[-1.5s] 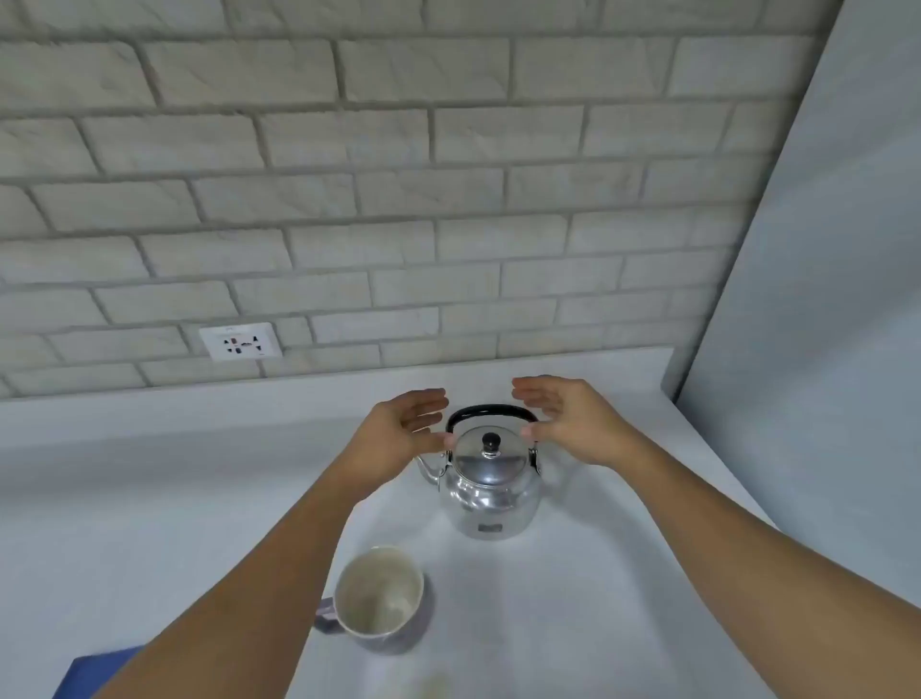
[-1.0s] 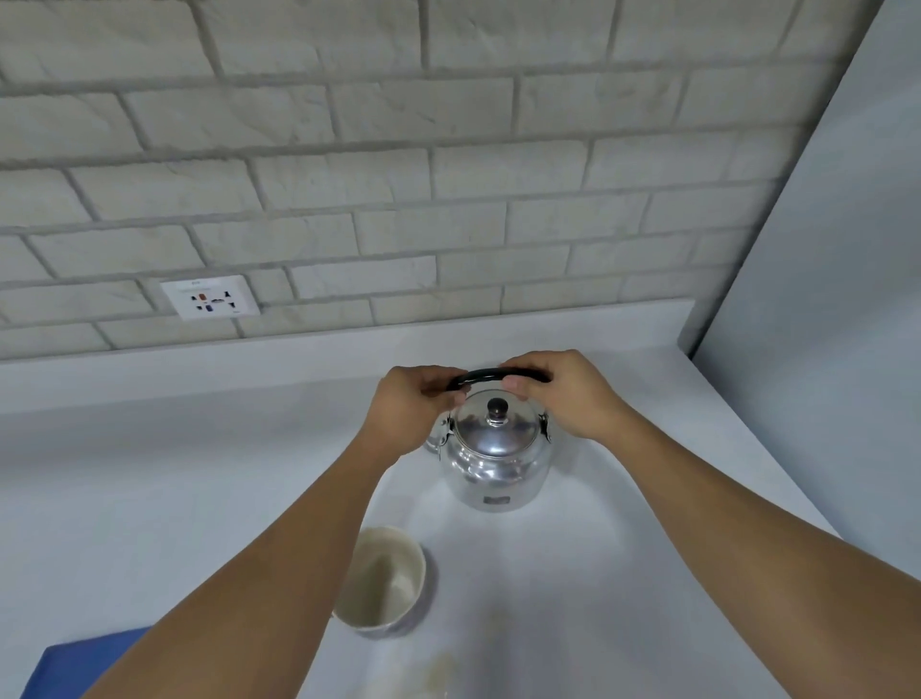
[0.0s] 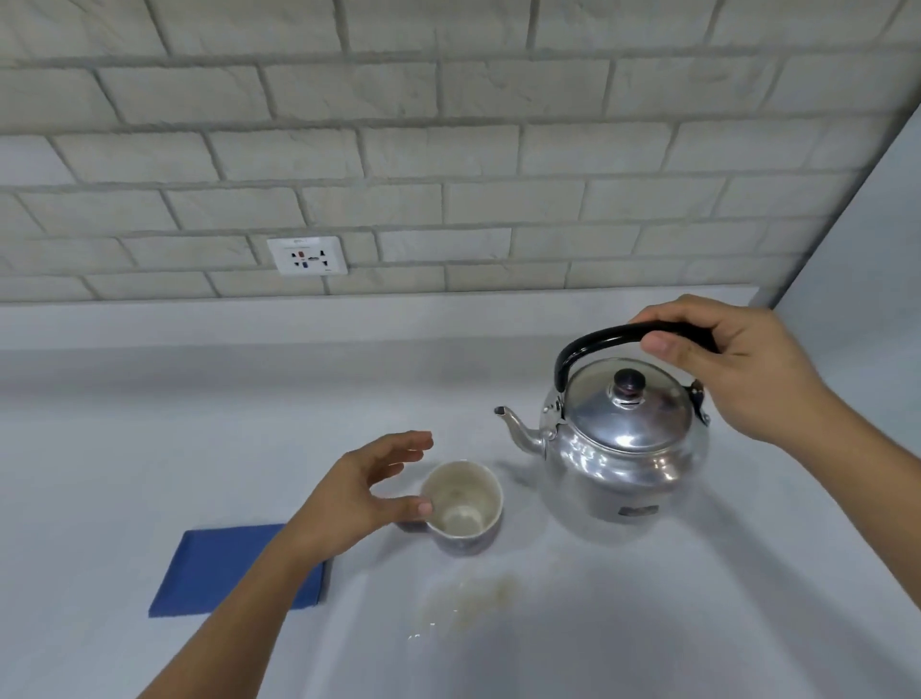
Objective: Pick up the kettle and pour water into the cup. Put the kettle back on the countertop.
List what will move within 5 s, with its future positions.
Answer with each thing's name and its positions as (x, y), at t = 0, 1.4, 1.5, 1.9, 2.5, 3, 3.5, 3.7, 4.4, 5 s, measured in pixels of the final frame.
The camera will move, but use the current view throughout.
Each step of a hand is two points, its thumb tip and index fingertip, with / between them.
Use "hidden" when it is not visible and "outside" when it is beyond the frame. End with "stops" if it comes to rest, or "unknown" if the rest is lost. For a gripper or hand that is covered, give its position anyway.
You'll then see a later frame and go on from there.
silver kettle with black handle: (623, 444) (607, 493) (608, 493) (612, 487) (614, 483) (616, 481) (620, 476) (621, 478) (637, 481) (601, 408)
left hand: (432, 511)/(431, 440) (455, 553)/(443, 474) (455, 551)/(443, 473) (455, 552)/(443, 473) (457, 553)/(446, 472) (458, 551)/(447, 472) (458, 553)/(446, 472) (456, 554)/(446, 473) (457, 482)/(444, 413) (557, 356)/(566, 340)
right hand: (651, 336)/(634, 324) (550, 436)/(536, 434) (548, 435)/(534, 433) (542, 431)/(533, 433) (537, 428)/(531, 434) (534, 423)/(526, 430) (528, 419)/(528, 429) (532, 417)/(528, 425) (647, 400)/(635, 387) (618, 330)/(616, 322)

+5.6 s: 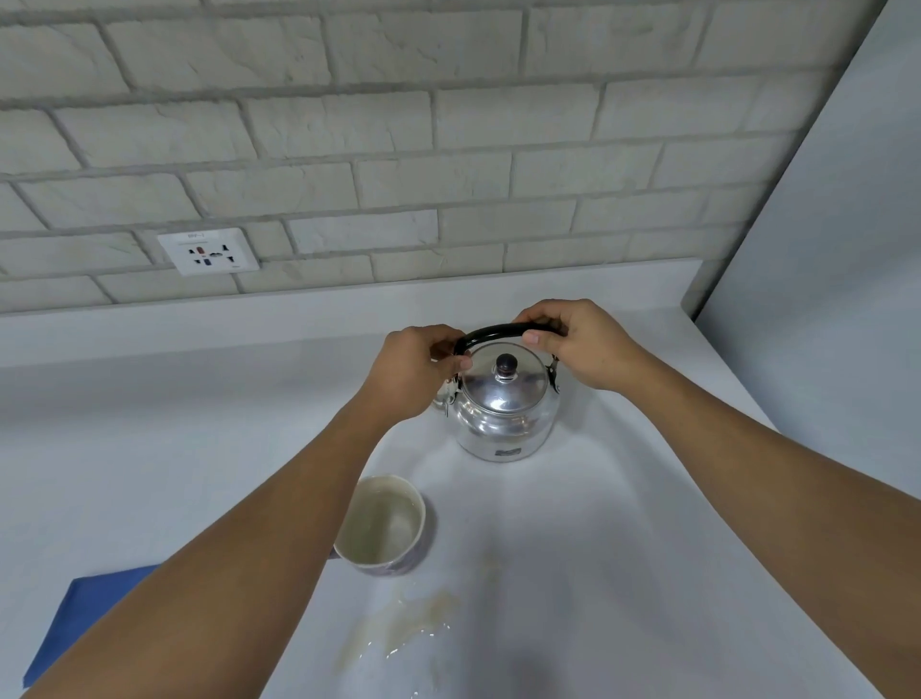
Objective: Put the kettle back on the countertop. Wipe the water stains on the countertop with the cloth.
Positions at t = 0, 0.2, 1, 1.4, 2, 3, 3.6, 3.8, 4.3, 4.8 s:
folded blue cloth: (92, 611) (92, 611) (92, 611) (92, 611) (92, 611) outside outside outside outside (491, 559)
left hand: (465, 363)/(465, 347) (466, 364)/(467, 350) (411, 384)/(410, 354) (302, 478)/(303, 434) (89, 607)/(113, 550) (108, 689)/(123, 683) outside outside (278, 688)/(284, 607) (271, 678)/(285, 605)
right hand: (526, 335)/(514, 328) (526, 339)/(516, 331) (494, 344)/(477, 324) (350, 443)/(333, 414) (206, 587)/(223, 531) (214, 672)/(210, 670) (538, 662)/(526, 658) (566, 643)/(552, 624) (499, 683)/(569, 635) (486, 557)/(483, 504)

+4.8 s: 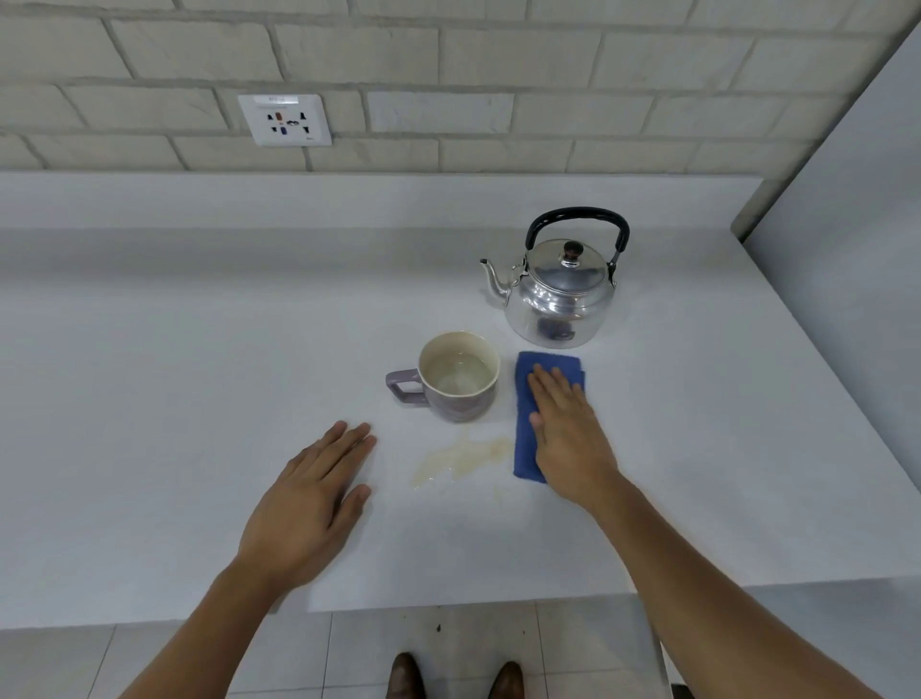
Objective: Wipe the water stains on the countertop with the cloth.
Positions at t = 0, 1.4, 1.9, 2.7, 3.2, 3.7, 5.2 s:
folded blue cloth: (547, 415) (427, 525) (414, 502) (380, 544) (441, 515) (506, 526) (345, 476)
left hand: (362, 482)/(368, 435) (357, 513)/(348, 435) (334, 504)/(331, 436) (327, 515)/(330, 440) (324, 518)/(332, 440) (360, 498)/(361, 438) (278, 449)/(280, 440)
right hand: (540, 416)/(539, 374) (414, 534)/(417, 474) (403, 502)/(402, 449) (377, 560)/(359, 504) (433, 520)/(425, 464) (513, 508)/(478, 479) (403, 466)/(408, 447)

